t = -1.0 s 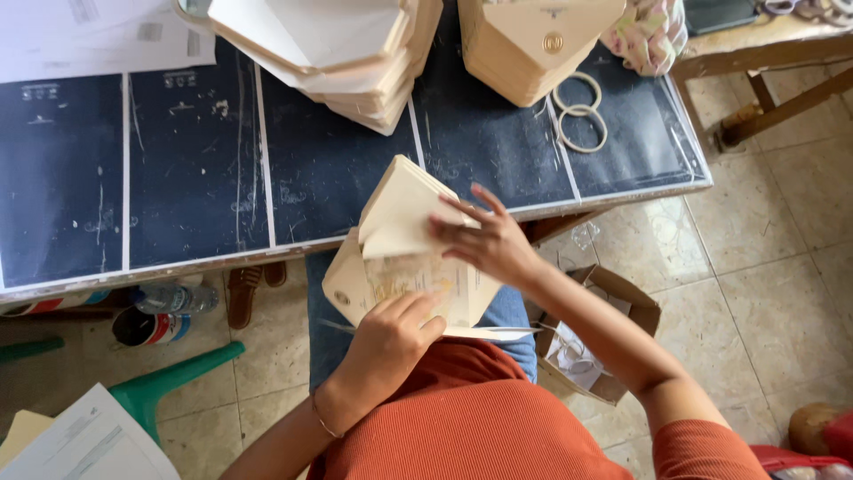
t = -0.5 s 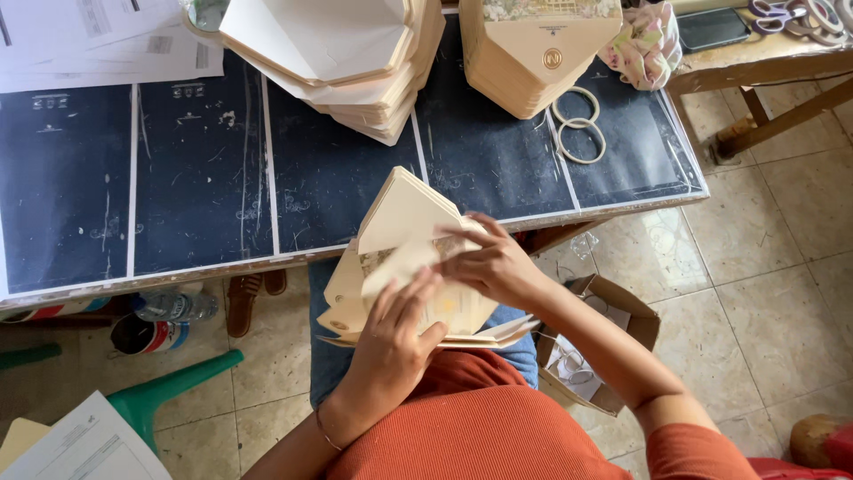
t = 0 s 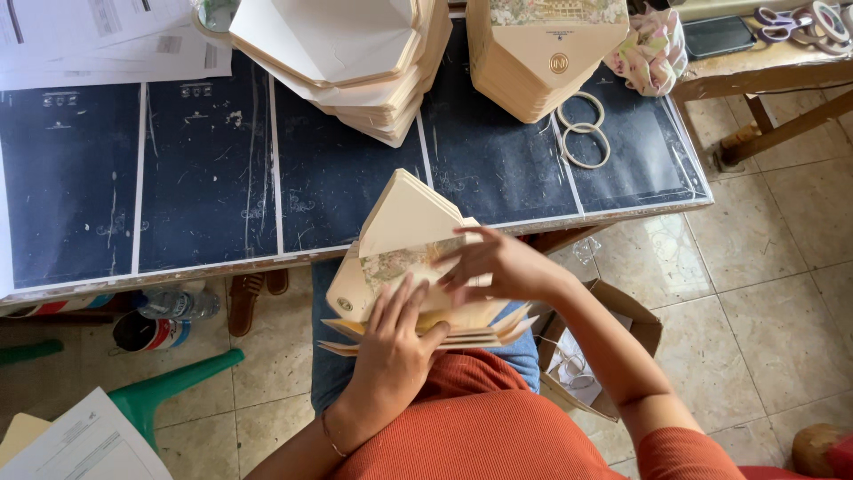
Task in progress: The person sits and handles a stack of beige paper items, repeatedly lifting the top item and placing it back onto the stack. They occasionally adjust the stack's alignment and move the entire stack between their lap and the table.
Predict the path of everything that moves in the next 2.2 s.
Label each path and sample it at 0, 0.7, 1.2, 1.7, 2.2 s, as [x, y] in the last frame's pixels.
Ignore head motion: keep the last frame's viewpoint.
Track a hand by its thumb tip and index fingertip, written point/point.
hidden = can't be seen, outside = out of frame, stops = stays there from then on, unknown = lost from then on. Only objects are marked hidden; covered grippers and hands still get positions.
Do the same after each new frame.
left hand: [443, 330]/[441, 329] [436, 338]/[441, 335] [431, 346]/[444, 326] [428, 345]/[445, 324] [434, 353]/[436, 322]
right hand: [457, 304]/[449, 294] [443, 268]/[428, 237] [443, 266]/[432, 249] [445, 275]/[435, 269] [451, 309]/[432, 291]

